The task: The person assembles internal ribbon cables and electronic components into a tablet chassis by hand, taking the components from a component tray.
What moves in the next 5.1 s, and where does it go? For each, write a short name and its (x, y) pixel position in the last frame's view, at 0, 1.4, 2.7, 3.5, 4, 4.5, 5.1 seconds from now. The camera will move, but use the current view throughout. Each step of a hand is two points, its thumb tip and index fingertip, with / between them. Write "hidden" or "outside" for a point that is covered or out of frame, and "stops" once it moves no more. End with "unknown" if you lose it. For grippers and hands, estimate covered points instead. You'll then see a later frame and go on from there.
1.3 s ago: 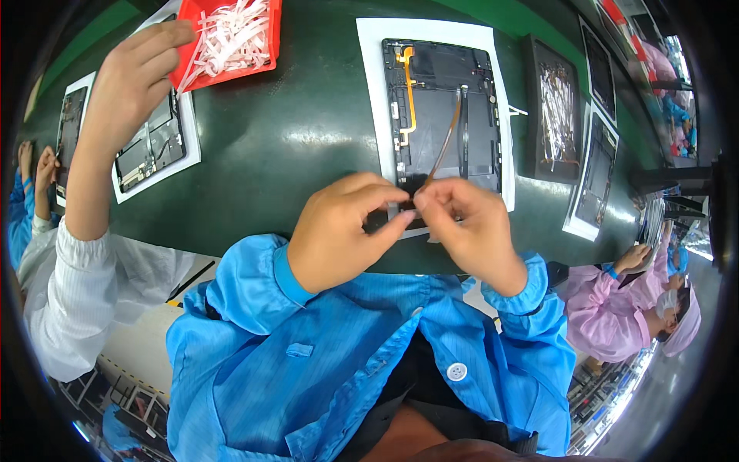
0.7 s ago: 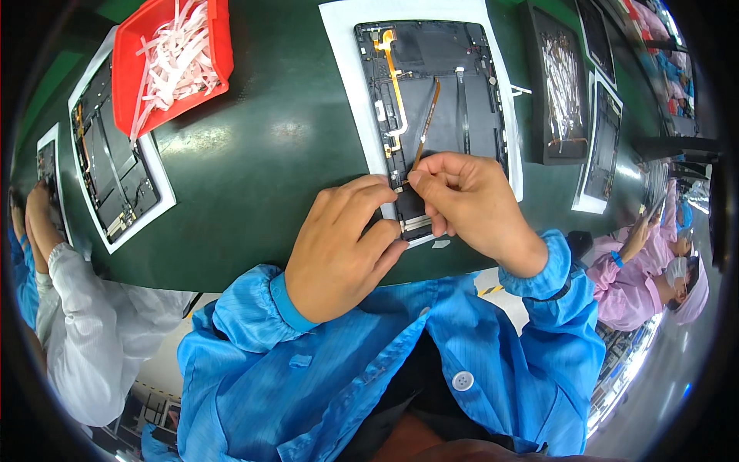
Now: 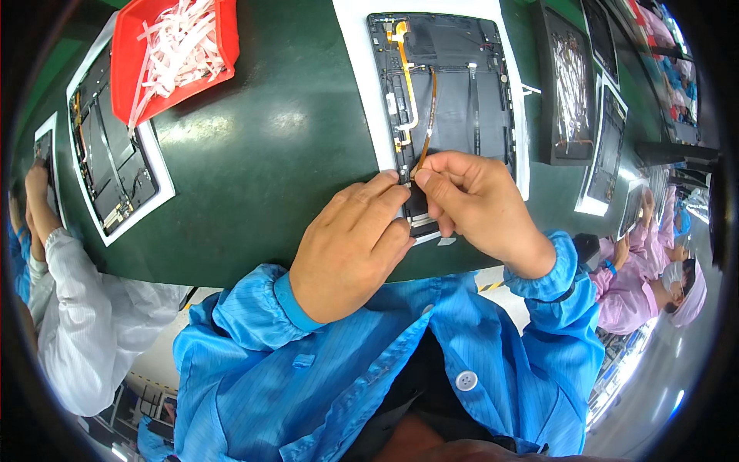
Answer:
thin copper ribbon cable: (431, 121) (373, 205) (418, 185) (407, 166) (408, 145) (411, 159) (409, 161)
left hand: (401, 244)/(397, 229) (364, 163)/(380, 191) (391, 219)/(401, 201) (408, 202)/(392, 173) (409, 238)/(416, 196) (415, 248)/(418, 200) (420, 252)/(422, 203)
right hand: (421, 177)/(414, 189) (427, 198)/(421, 171) (373, 77)/(386, 69) (439, 181)/(429, 145) (431, 148)/(438, 137) stops

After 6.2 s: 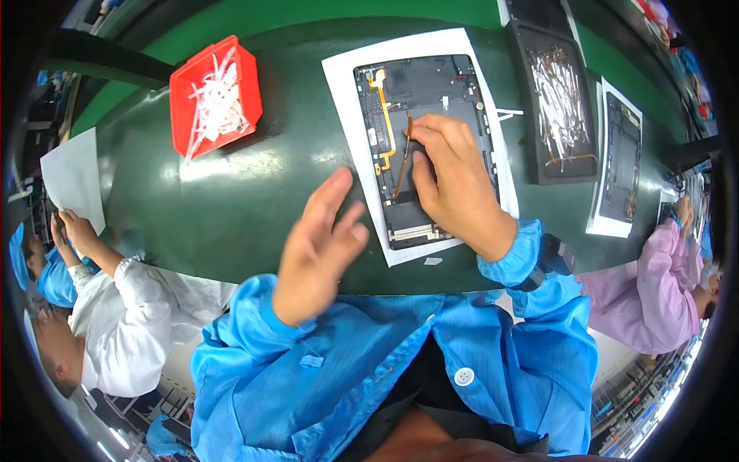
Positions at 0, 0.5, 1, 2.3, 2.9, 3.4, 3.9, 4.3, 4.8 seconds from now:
black tablet chassis: (424, 144) (423, 139) (168, 162) (162, 172) stops
white backing sheet: (349, 139) (354, 109) (110, 195) (136, 188) stops
thin copper ribbon cable: (405, 156) (409, 141) hidden (145, 184) hidden hidden hidden hidden hidden
black tablet chassis: (538, 14) (538, 14) (538, 14) outside outside (444, 119) (425, 164) stops
white backing sheet: (503, 12) (503, 12) (503, 12) outside outside (362, 141) (349, 166) stops
left hand: (364, 231)/(358, 176) (398, 153)/(388, 134) (139, 204)/(128, 184) (238, 171)/(221, 163) (226, 106)/(220, 98) (219, 101)/(208, 86) (221, 101)/(213, 78) (333, 194)/(334, 157) (407, 264)/(414, 237)
right hand: (419, 160)/(415, 133) (418, 160)/(418, 129) (478, 98)/(484, 67) (550, 0)/(548, 5) outside (525, 118)/(517, 100) (526, 148)/(535, 130) (556, 102)/(560, 98) (570, 104)/(569, 101)

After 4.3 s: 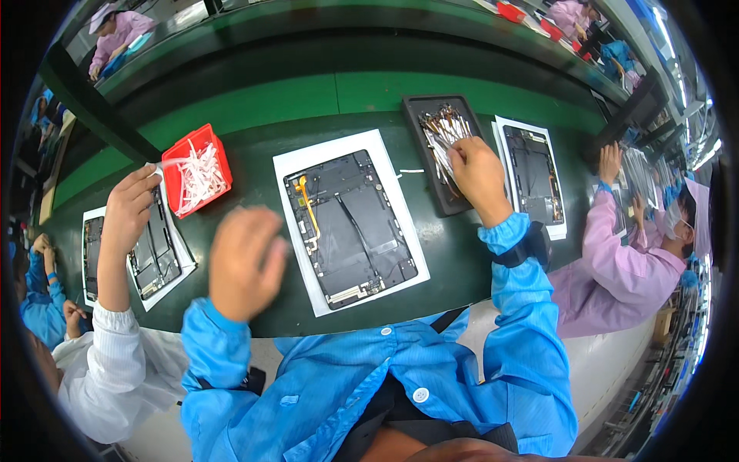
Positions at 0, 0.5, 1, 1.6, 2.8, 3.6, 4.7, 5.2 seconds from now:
thin copper ribbon cable: hidden hidden hidden (332, 222) (342, 233) (291, 240) (295, 242) (296, 248)
left hand: (278, 251)/(275, 221) (348, 310)/(347, 284) (352, 265)/(355, 252) (309, 218)/(321, 228) (345, 289)/(347, 286) (306, 276)/(306, 274) (309, 278)/(308, 277) (310, 280)/(311, 278)
right hand: (452, 152)/(456, 148) (465, 149)/(465, 147) (425, 201)/(425, 190) (457, 161)/(460, 146) (345, 267)/(340, 266) (333, 272)/(337, 267) (404, 285)/(404, 272) (461, 224)/(458, 215)

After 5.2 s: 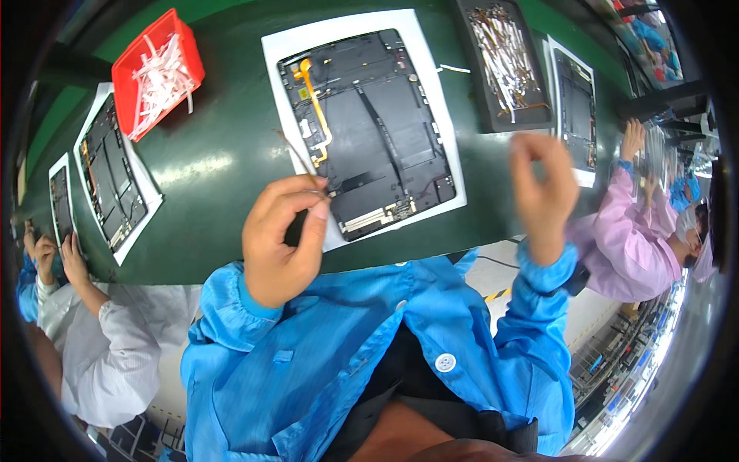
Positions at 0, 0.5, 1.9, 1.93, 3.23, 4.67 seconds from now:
thin copper ribbon cable: (300, 159) (350, 179) (364, 137) (364, 138) (366, 144) (379, 139)
left hand: (319, 205)/(320, 201) (352, 237)/(352, 228) (347, 251)/(334, 235) (347, 251)/(334, 235) (350, 242)/(332, 206) (358, 247)/(350, 233)
right hand: (514, 151)/(516, 139) (369, 237)/(363, 223) (355, 189)/(358, 197) (355, 188)/(358, 197) (358, 197)/(357, 201) (374, 194)/(377, 199)

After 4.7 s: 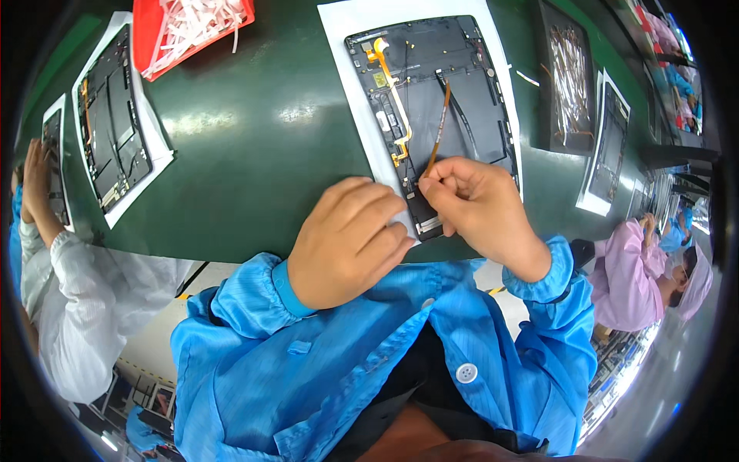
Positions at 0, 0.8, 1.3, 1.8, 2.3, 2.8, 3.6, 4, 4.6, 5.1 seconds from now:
white backing sheet: (353, 104) (357, 107) (357, 107) (357, 107) (357, 107) (357, 107) (357, 107) (357, 107) (366, 119) (366, 124)
thin copper ribbon cable: (440, 129) (429, 131) (436, 133) (436, 131) (438, 132) (434, 134) (424, 136) (428, 134) stops
right hand: (425, 187)/(426, 192) (425, 197)/(426, 198) (424, 194)/(426, 197) (425, 195)/(428, 197) (426, 195)/(428, 197) (426, 198)/(429, 198) (432, 197)/(429, 186) (427, 193)/(428, 199) (435, 203)/(434, 203) (433, 198)/(432, 198)

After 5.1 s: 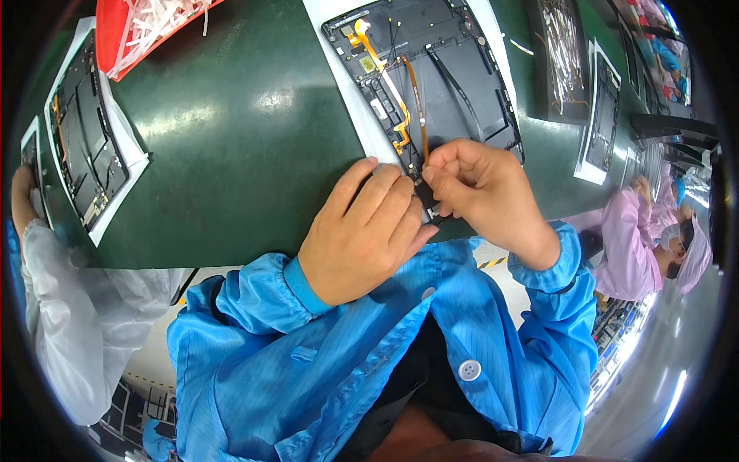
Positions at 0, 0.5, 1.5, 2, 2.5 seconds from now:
thin copper ribbon cable: (420, 113) (419, 133) (432, 148) (441, 114) (440, 115)
left hand: (413, 228)/(409, 204) (394, 211)/(399, 201) (404, 226)/(405, 218) (415, 247)/(412, 235) (415, 245)/(412, 226)
right hand: (429, 176)/(428, 177) (419, 204)/(419, 201) (427, 218)/(429, 219) (430, 170)/(432, 181) (429, 171)/(431, 181)

